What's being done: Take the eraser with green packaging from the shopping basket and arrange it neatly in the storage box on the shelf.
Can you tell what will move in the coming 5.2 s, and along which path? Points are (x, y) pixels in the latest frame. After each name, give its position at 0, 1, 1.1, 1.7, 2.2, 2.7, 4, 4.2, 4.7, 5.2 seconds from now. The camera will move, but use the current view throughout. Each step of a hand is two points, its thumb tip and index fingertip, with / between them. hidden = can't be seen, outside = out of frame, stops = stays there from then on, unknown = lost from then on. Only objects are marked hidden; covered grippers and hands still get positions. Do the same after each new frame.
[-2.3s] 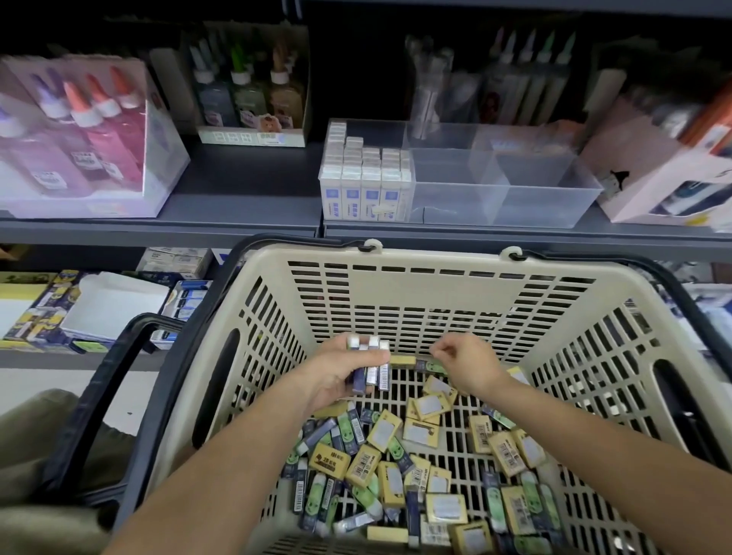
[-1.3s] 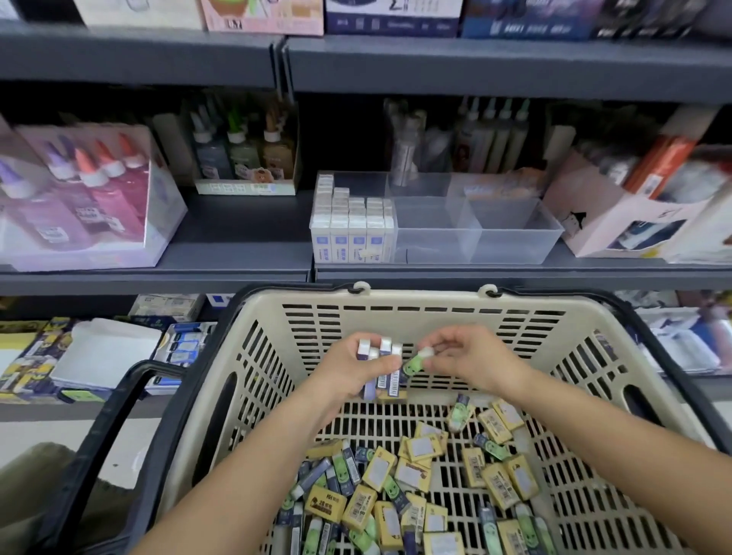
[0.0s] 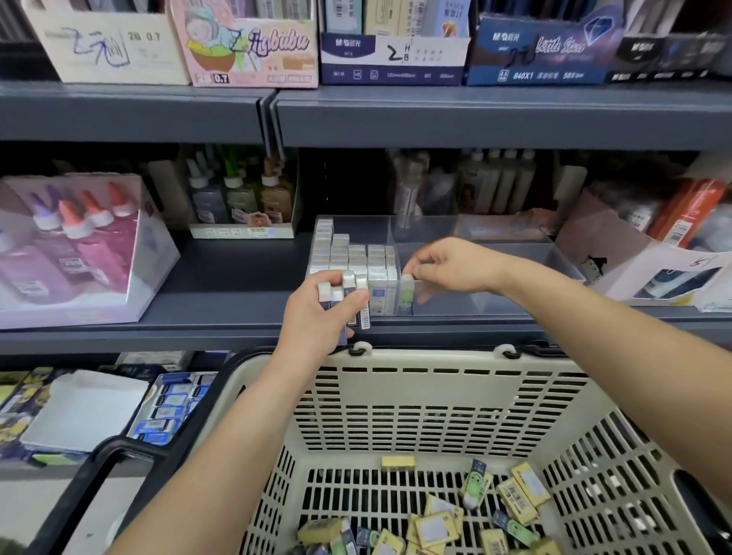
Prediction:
green and navy eraser: (364, 302) (413, 257) (410, 266) (408, 266) hidden hidden hidden hidden hidden hidden
green and navy eraser: (349, 292) (347, 287) (348, 286) (358, 292) (375, 299) (420, 250) hidden hidden hidden hidden
green and navy eraser: (337, 304) (335, 296) (336, 297) (345, 300) (350, 303) (354, 297) (398, 265) (427, 231) (404, 263) hidden
green and navy eraser: (325, 295) (321, 292) (322, 292) (333, 292) (335, 295) (337, 293) (336, 290) (342, 299) (370, 289) (377, 289)
left hand: (362, 286)/(344, 272) (358, 280)/(347, 270) (358, 282)/(347, 272) (363, 289)/(358, 275) (363, 288)/(372, 280) (359, 298)/(361, 268) (365, 282)/(370, 284) (349, 283)/(351, 286) (374, 292)/(372, 286) (378, 301)/(379, 283)
right hand: (411, 272)/(403, 286) (412, 240)/(422, 238) (407, 250)/(415, 250) (417, 259)/(406, 266) (382, 279)/(376, 277) (425, 237)/(429, 233) (408, 238)/(408, 241) (429, 222)/(433, 222) (405, 252)/(402, 257) (380, 280)/(375, 275)

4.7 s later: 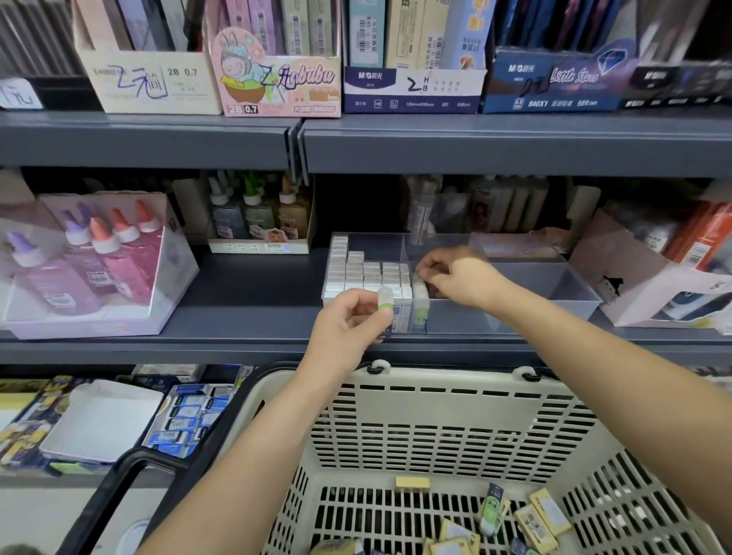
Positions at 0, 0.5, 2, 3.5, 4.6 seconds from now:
green and navy eraser: (385, 307) (392, 307) (417, 275) hidden hidden
left hand: (390, 310)/(388, 304) (394, 319)/(395, 301) (336, 301)/(316, 271) outside/(375, 548) outside/(404, 538)
right hand: (420, 270)/(417, 274) (396, 299)/(391, 293) (469, 266)/(445, 271) (440, 538)/(442, 528) outside

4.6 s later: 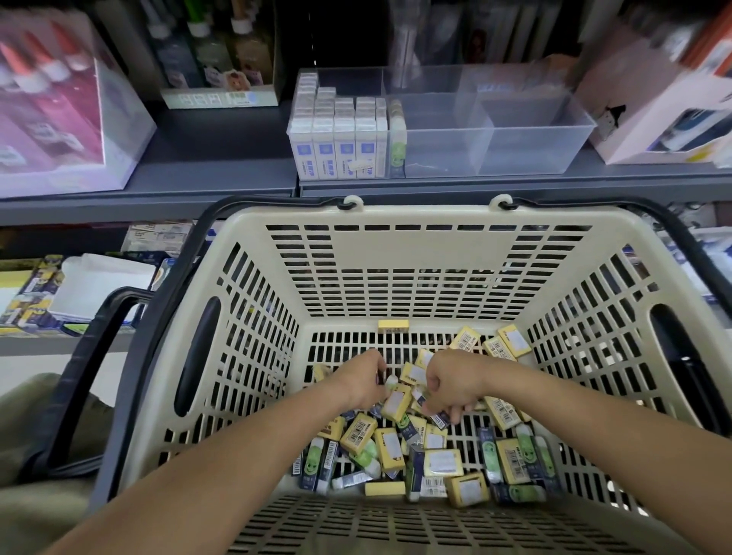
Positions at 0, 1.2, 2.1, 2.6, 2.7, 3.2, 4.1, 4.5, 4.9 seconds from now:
green and navy eraser: hidden (403, 409) (403, 409) (403, 409) (403, 409) (400, 409) (420, 208) (427, 106) (413, 146)
green and navy eraser: hidden hidden (381, 376) (368, 350) (366, 350) (369, 346) (393, 218) (361, 121) (369, 141)
green and navy eraser: hidden (415, 346) (360, 342) (358, 355) (356, 353) (359, 351) (385, 210) (350, 114) (357, 132)
green and navy eraser: hidden (371, 336) (346, 353) (349, 358) (346, 358) (348, 356) (365, 206) (333, 115) (339, 136)
left hand: (390, 386)/(386, 366) (400, 334)/(389, 330) (367, 336)/(371, 317) (378, 343)/(364, 329) (372, 341)/(366, 328) (377, 334)/(385, 321) (400, 206)/(394, 178) (367, 111)/(357, 89) (377, 134)/(365, 114)
right hand: (421, 411)/(441, 410) (403, 349)/(411, 346) (378, 377)/(395, 382) (391, 371)/(394, 368) (402, 391)/(395, 378) (408, 398)/(396, 384) (417, 192)/(418, 184) (421, 97)/(423, 94) (418, 120)/(407, 136)

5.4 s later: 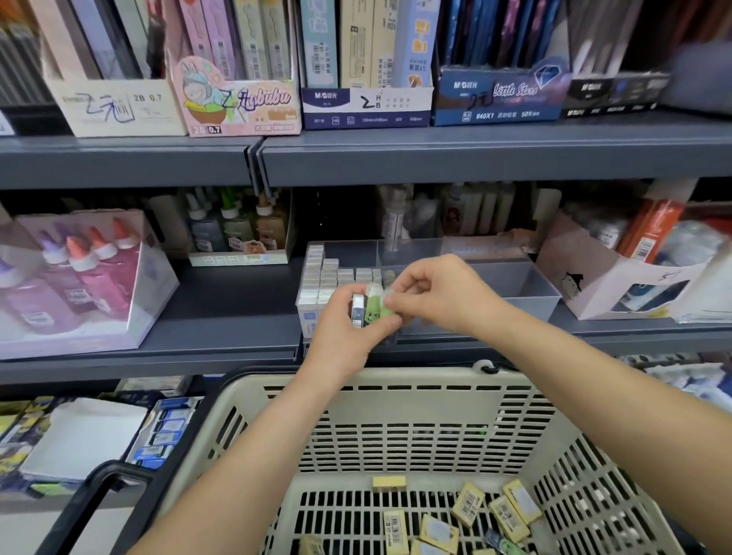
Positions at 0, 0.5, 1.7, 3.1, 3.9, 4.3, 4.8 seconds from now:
green and navy eraser: (387, 307) (410, 287) hidden hidden hidden hidden hidden
green and navy eraser: (373, 306) (352, 308) (410, 268) hidden hidden hidden hidden
green and navy eraser: (358, 310) (337, 314) (346, 299) (372, 302) (404, 275) (405, 284) hidden
left hand: (397, 314)/(377, 293) (353, 314)/(354, 296) (347, 299)/(361, 287) (371, 311)/(370, 292) (341, 311)/(300, 276) (334, 311)/(301, 277) (336, 333)/(305, 290)
right hand: (381, 301)/(390, 301) (406, 277)/(411, 274) (413, 258)/(406, 254) (413, 269)/(399, 276) (406, 264)/(405, 265) (415, 277)/(404, 281) (432, 289)/(423, 282)

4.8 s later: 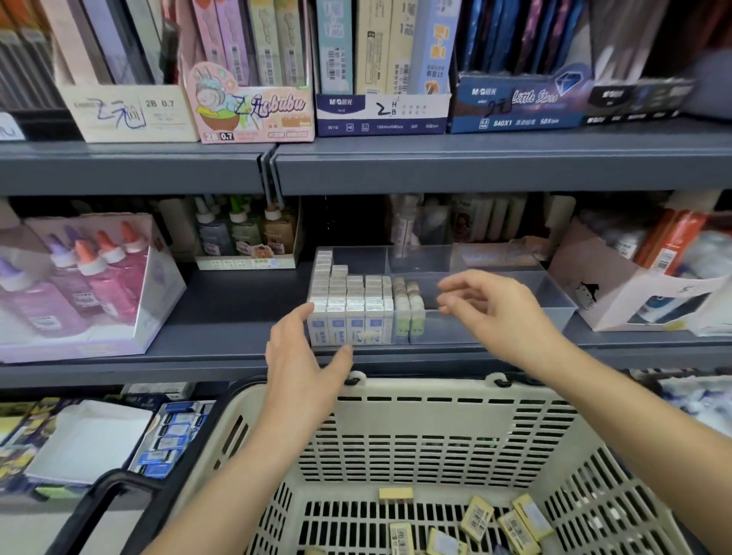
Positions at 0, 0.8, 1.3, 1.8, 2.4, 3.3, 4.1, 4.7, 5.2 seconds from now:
bunch of green and navy erasers: hidden hidden hidden hidden hidden outside outside (363, 551) (360, 551)
left hand: (346, 342)/(314, 298) (348, 540)/(334, 518) outside/(332, 554) (300, 542)/(313, 548) (314, 545)/(320, 545) outside outside (378, 520)/(376, 521) (392, 553)/(381, 537)
right hand: (445, 299)/(435, 292) outside/(381, 551) (367, 543)/(364, 552) outside outside outside/(399, 521) (408, 539)/(415, 537) outside/(386, 551) outside/(412, 545)

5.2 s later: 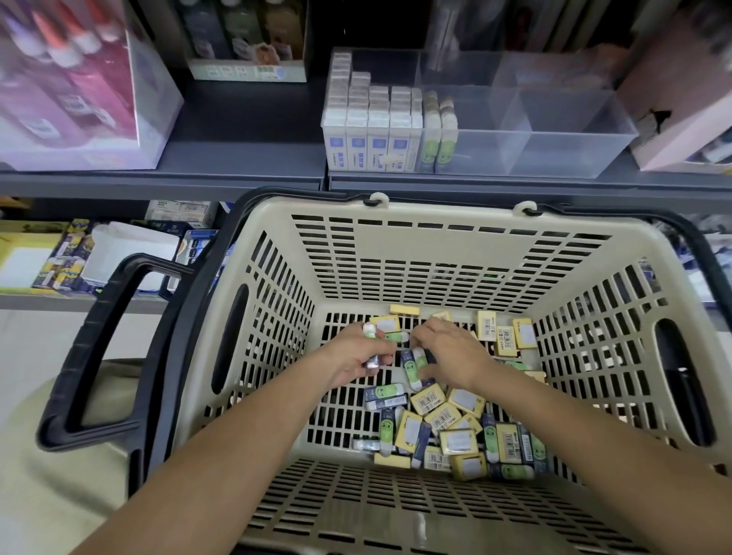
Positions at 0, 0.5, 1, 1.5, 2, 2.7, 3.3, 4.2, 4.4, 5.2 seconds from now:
bunch of green and navy erasers: (371, 346) (374, 349) (370, 342) (373, 344) (381, 329) (398, 131) (390, 141) stops
green and navy eraser: hidden (434, 367) (434, 367) (430, 360) (421, 347) (492, 113) (465, 65) (462, 82) (458, 91) (450, 104)
left hand: (397, 349)/(389, 338) (394, 341)/(395, 330) (384, 348)/(385, 328) (397, 343)/(386, 324) (408, 330)/(398, 312) (428, 138)/(412, 117) (416, 145)/(402, 125) stops
right hand: (416, 371)/(412, 347) (409, 339)/(406, 339) (399, 345)/(401, 339) (425, 344)/(423, 327) (411, 339)/(413, 326) (503, 96)/(511, 87) (467, 66)/(467, 61) (481, 71)/(475, 64) (472, 79)/(465, 75) (463, 104)/(454, 107)

